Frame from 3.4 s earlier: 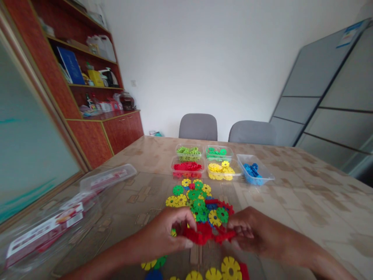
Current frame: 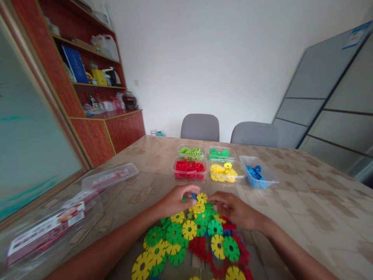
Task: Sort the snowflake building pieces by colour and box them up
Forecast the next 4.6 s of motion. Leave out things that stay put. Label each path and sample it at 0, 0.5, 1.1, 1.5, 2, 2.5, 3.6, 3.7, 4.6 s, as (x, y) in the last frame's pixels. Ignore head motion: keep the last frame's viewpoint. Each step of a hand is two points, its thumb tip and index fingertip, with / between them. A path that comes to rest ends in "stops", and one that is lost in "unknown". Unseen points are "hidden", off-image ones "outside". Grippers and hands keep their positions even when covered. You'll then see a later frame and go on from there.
bunch of yellow snowflake discs: hidden hidden (209, 200) (208, 199) (214, 197) (232, 215) (230, 221) (230, 220) (228, 215)
bunch of yellow snowflake discs: hidden hidden hidden (179, 220) (166, 204) (163, 210) (192, 210) stops
left hand: (196, 202)/(201, 193) (177, 212)/(185, 201) (178, 233)/(183, 212) (176, 231)/(184, 216) (169, 205)/(167, 203) (162, 213)/(164, 203) (192, 220)/(203, 212) (189, 217)/(202, 208) (189, 220)/(199, 206)
right hand: (213, 207)/(207, 207) (204, 220)/(197, 207) (212, 198)/(211, 203) (209, 205)/(205, 194) (214, 198)/(216, 196) (235, 221)/(225, 217) (235, 237)/(223, 220) (235, 236)/(224, 219) (231, 229)/(220, 216)

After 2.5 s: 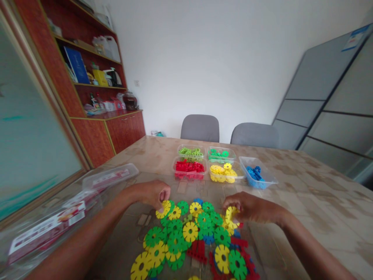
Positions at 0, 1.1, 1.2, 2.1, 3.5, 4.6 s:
bunch of yellow snowflake discs: (231, 215) (229, 221) (229, 220) (227, 215) (212, 200) (209, 200)
bunch of yellow snowflake discs: (163, 209) (192, 210) (189, 209) (192, 209) (200, 207) (198, 200)
left hand: (162, 213)/(164, 203) (192, 219)/(203, 212) (188, 217)/(202, 208) (188, 220)/(199, 206) (204, 216)/(201, 211) (205, 209)/(203, 188)
right hand: (234, 221)/(224, 217) (234, 237)/(222, 219) (235, 236)/(223, 219) (231, 229)/(220, 215) (208, 203)/(206, 206) (204, 204)/(204, 200)

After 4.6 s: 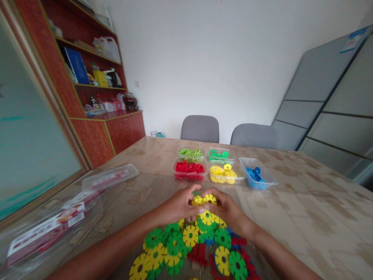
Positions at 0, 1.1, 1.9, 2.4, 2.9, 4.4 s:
bunch of yellow snowflake discs: (209, 201) (225, 174) hidden hidden hidden hidden
bunch of yellow snowflake discs: (198, 201) (221, 174) hidden hidden hidden hidden
bunch of green snowflake discs: hidden hidden (221, 222) (235, 259) (230, 249) (220, 214)
bunch of green snowflake discs: hidden hidden (203, 224) (177, 240) (177, 234) (189, 213)
left hand: (206, 210)/(203, 189) (196, 200)/(198, 195) (202, 237)/(204, 219) (169, 264)/(184, 237) (172, 244)/(179, 232) (187, 221)/(191, 213)
right hand: (205, 205)/(204, 201) (232, 170)/(230, 170) (228, 226)/(230, 231) (252, 274)/(239, 257) (241, 250)/(235, 247) (217, 221)/(218, 220)

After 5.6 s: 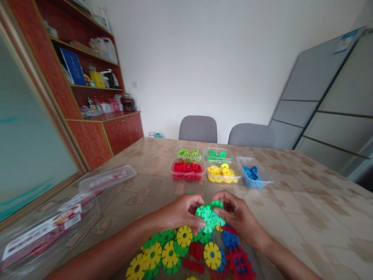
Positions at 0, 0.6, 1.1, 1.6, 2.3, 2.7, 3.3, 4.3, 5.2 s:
pile of mixed-colour snowflake pieces: (185, 244) (185, 244) (185, 244) (185, 244) (185, 244) (186, 243) (202, 227) (205, 231) (207, 231)
bunch of green snowflake discs: (217, 213) (217, 213) (223, 166) (217, 154) hidden hidden hidden hidden hidden
bunch of green snowflake discs: (205, 216) (208, 212) (220, 165) (213, 153) hidden hidden hidden hidden hidden
left hand: (208, 227)/(204, 213) (208, 214)/(203, 207) (203, 204)/(200, 203) (201, 202)/(197, 202) (178, 254)/(192, 195) outside/(182, 249) (189, 231)/(194, 204) (200, 250)/(198, 237) (192, 249)/(198, 245)
right hand: (214, 209)/(214, 206) (213, 210)/(214, 210) (223, 159)/(224, 161) (222, 147)/(221, 147) (244, 275)/(230, 225) outside/(216, 237) (223, 209)/(217, 197) (218, 223)/(219, 220) (223, 224)/(221, 225)

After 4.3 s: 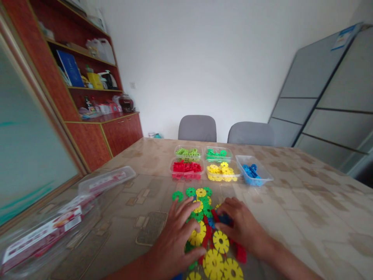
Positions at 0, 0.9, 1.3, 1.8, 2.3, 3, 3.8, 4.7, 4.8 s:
red building piece: hidden hidden (203, 222) (196, 246) (180, 161) hidden hidden hidden hidden
left hand: (200, 248)/(199, 235) (192, 247)/(198, 244) (196, 226)/(198, 225) (206, 227)/(212, 243) (191, 165)/(189, 165) (181, 172)/(184, 172) (201, 202)/(207, 201) (197, 210)/(201, 215) (199, 211)/(200, 218)
right hand: (218, 222)/(219, 219) (223, 223)/(221, 224) (223, 219)/(222, 222) (216, 232)/(209, 228) (222, 215)/(219, 220) (225, 217)/(222, 222) (230, 224)/(225, 229) (222, 234)/(216, 240) (225, 231)/(220, 239)

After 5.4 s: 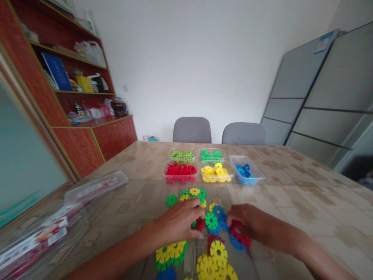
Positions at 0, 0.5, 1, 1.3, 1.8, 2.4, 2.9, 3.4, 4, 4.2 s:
pile of mixed-colour snowflake pieces: (197, 241) (197, 241) (197, 241) (197, 241) (197, 241) (197, 241) (197, 241) (197, 241) (197, 241) (189, 234)
red building piece: (200, 225) (200, 221) (191, 193) (169, 169) hidden hidden hidden hidden hidden hidden
red building piece: (236, 226) (239, 233) (236, 230) (236, 230) (236, 231) (235, 230) (231, 214) (191, 167) hidden hidden
left hand: (201, 238)/(201, 224) (199, 226)/(201, 223) (189, 196)/(191, 194) (172, 171)/(173, 170) (167, 169)/(173, 166) (168, 174)/(175, 172) (171, 176)/(178, 176) (177, 181)/(183, 185) (189, 200)/(196, 204) (193, 204)/(201, 207)
right hand: (236, 227)/(231, 233) (239, 243)/(236, 238) (240, 239)/(231, 235) (238, 230)/(233, 233) (241, 233)/(232, 231) (240, 230)/(231, 230) (229, 220)/(229, 221) (197, 162)/(195, 162) (233, 204)/(233, 211) (231, 206)/(229, 213)

